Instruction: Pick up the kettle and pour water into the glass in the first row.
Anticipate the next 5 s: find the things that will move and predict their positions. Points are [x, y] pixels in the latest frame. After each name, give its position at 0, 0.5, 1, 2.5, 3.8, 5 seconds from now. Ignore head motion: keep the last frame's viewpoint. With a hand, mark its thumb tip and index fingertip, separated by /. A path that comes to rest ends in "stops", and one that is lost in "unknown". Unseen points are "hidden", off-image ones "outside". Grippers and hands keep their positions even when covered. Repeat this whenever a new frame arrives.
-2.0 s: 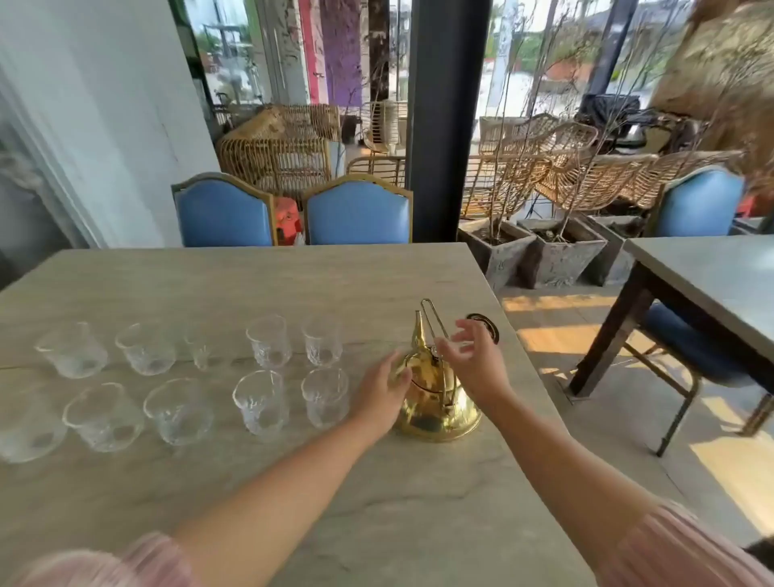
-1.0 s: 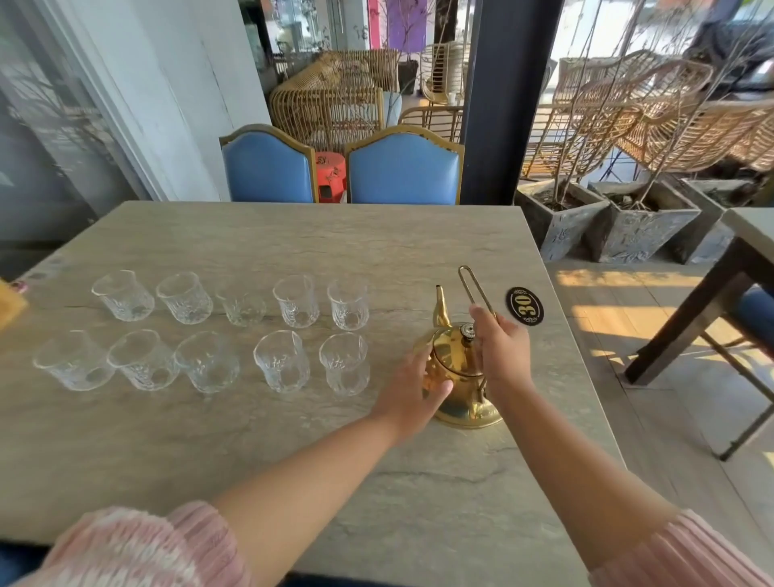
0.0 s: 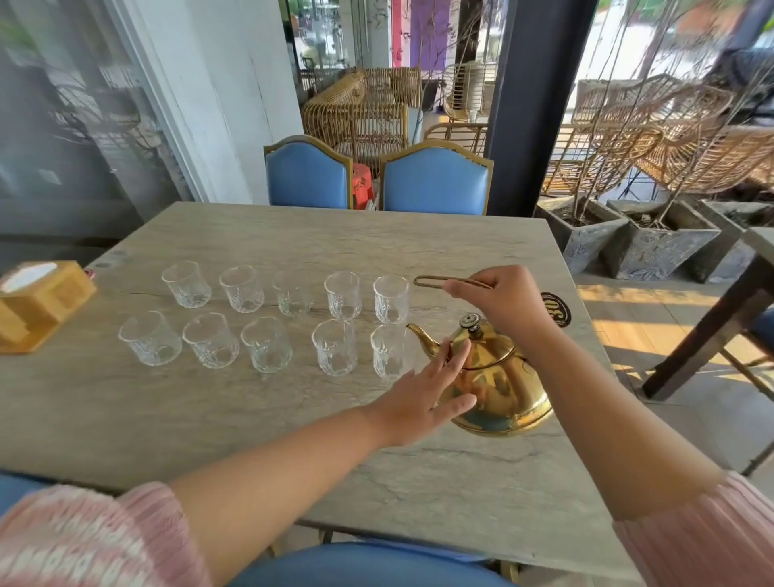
gold metal kettle: [493, 381] [482, 386] [481, 386] [483, 388] [460, 299] [456, 299]
left hand: [476, 400]/[469, 339] [461, 393]/[457, 341] [459, 394]/[453, 341] [463, 394]/[457, 339] [450, 305]/[441, 270] [445, 305]/[435, 269]
right hand: [443, 280]/[479, 310] [417, 287]/[443, 306] [413, 287]/[443, 304] [418, 288]/[451, 306] [407, 224]/[421, 238] [398, 231]/[415, 246]

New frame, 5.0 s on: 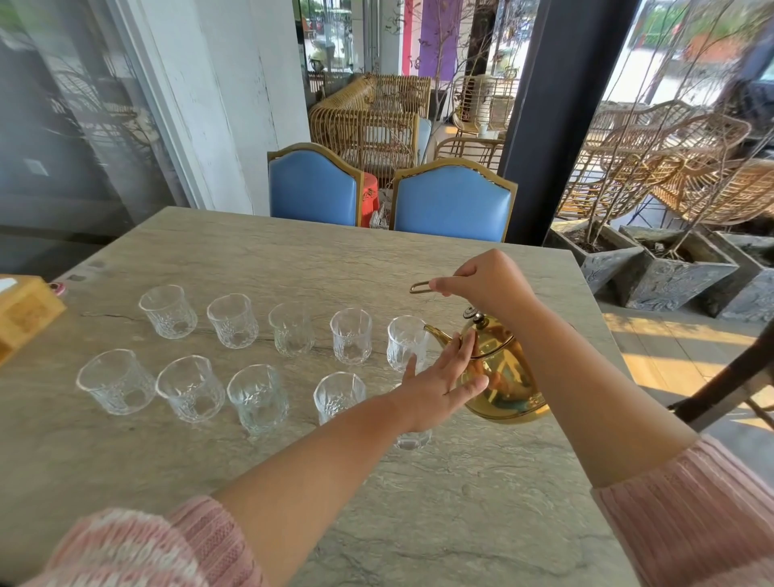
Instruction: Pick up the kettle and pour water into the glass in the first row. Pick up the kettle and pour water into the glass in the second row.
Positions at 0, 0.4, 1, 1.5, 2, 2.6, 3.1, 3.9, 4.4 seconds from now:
gold metal kettle: [502, 373] [501, 373] [503, 372] [521, 386] [573, 479] [373, 554] [357, 540] [356, 521] [360, 525]
left hand: [486, 377]/[473, 328] [484, 376]/[472, 329] [486, 376]/[472, 328] [506, 383]/[502, 339] [547, 478]/[542, 399] [340, 545]/[384, 446] [305, 553]/[351, 444] [289, 547]/[348, 434] [291, 555]/[348, 438]
right hand: [429, 278]/[447, 294] [426, 280]/[444, 295] [429, 280]/[447, 295] [493, 283]/[500, 302] [547, 338]/[580, 365] [369, 351]/[392, 377] [328, 367]/[377, 385] [318, 354]/[359, 376] [320, 354]/[359, 377]

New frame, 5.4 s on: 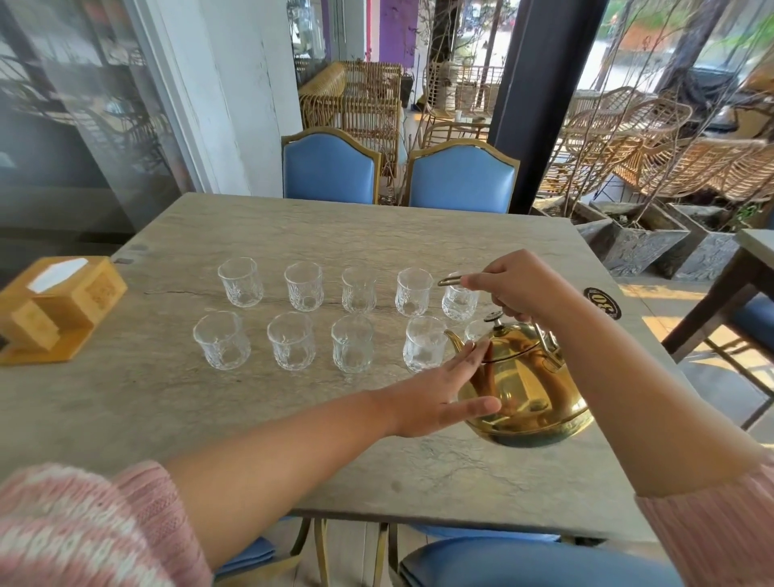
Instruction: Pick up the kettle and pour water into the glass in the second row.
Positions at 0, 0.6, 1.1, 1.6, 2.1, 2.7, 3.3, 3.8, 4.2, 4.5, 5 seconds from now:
gold metal kettle: [524, 384] [510, 388] [505, 370] [484, 304] [477, 288] [472, 290] [471, 289] [471, 287] [472, 287] [471, 287] [466, 294]
left hand: [501, 406]/[492, 336] [479, 402]/[484, 333] [469, 389]/[479, 319] [461, 312]/[466, 263] [458, 291]/[460, 254] [453, 293]/[456, 258] [451, 295]/[453, 258] [450, 291]/[454, 255] [451, 291]/[454, 255] [451, 290]/[454, 255] [446, 297]/[454, 256]
right hand: [462, 281]/[477, 298] [471, 279]/[493, 302] [490, 256]/[507, 279] [453, 203]/[460, 212] [438, 204]/[446, 214] [428, 211]/[436, 219] [424, 212]/[431, 218] [425, 211]/[432, 217] [425, 210]/[432, 217] [427, 207]/[434, 214] [452, 201]/[457, 205]

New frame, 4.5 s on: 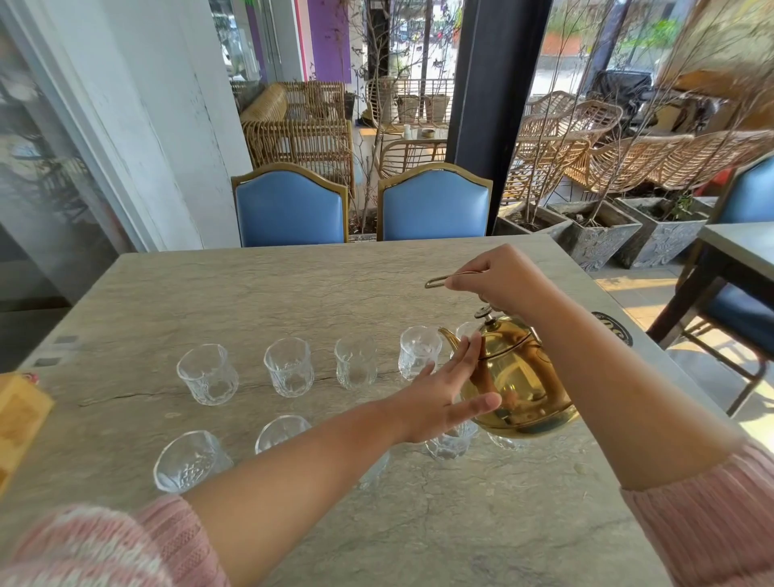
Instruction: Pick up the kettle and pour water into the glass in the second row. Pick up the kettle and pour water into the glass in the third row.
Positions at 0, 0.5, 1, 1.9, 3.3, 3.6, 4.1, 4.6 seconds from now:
gold metal kettle: [516, 376] [521, 397] [506, 498] [478, 538] [473, 523] [474, 524] [475, 528] [478, 533]
left hand: [504, 397]/[481, 330] [509, 419]/[488, 338] [489, 557]/[465, 415] outside/[428, 465] outside/[425, 453] outside/[424, 454] outside/[425, 454] outside/[430, 453]
right hand: [442, 278]/[447, 281] [481, 276]/[482, 275] [461, 343]/[460, 342] [376, 399]/[383, 393] [357, 398]/[368, 392] [358, 398]/[368, 393] [358, 401]/[368, 395] [375, 396]/[383, 392]

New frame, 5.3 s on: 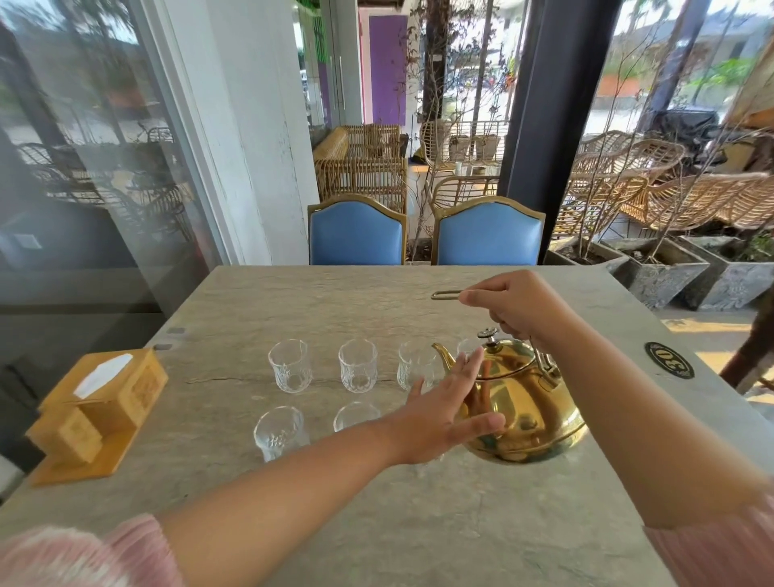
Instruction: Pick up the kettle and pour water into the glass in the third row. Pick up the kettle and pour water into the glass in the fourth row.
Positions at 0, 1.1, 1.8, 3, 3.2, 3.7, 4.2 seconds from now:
gold metal kettle: [515, 399] [490, 366] [486, 362] [488, 361] [489, 362] [490, 364] [444, 363]
left hand: [506, 416]/[482, 343] [477, 377]/[457, 331] [475, 378]/[455, 331] [479, 378]/[456, 331] [480, 378]/[457, 331] [479, 379]/[460, 327] [434, 381]/[418, 327]
right hand: [458, 294]/[459, 299] [420, 289]/[426, 295] [412, 292]/[421, 298] [412, 295]/[421, 298] [411, 293]/[421, 298] [430, 281]/[433, 284] [382, 280]/[385, 283]

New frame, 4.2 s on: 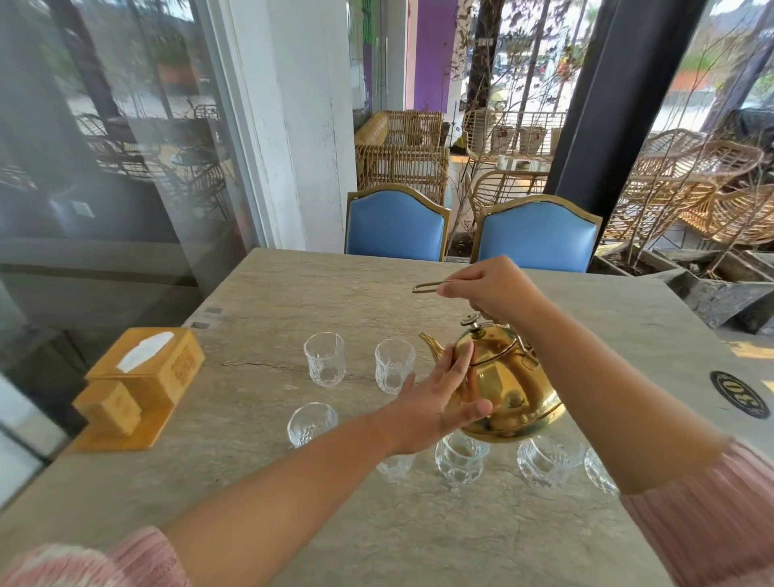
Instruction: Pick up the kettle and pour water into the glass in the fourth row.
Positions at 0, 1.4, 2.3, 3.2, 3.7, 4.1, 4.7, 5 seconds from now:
gold metal kettle: [501, 382] [474, 370] [474, 370] [475, 371] [481, 382] [502, 438] [486, 573] outside
left hand: [494, 405]/[472, 338] [462, 392]/[442, 334] [467, 393]/[444, 334] [467, 391]/[442, 334] [475, 407]/[456, 336] [499, 469]/[474, 373] outside/[452, 475] outside/[422, 482]
right hand: [437, 284]/[438, 287] [391, 297]/[400, 298] [392, 296]/[401, 296] [394, 294]/[402, 295] [427, 279]/[432, 279] [459, 313]/[460, 300] [425, 404]/[424, 391] [401, 411]/[413, 389]

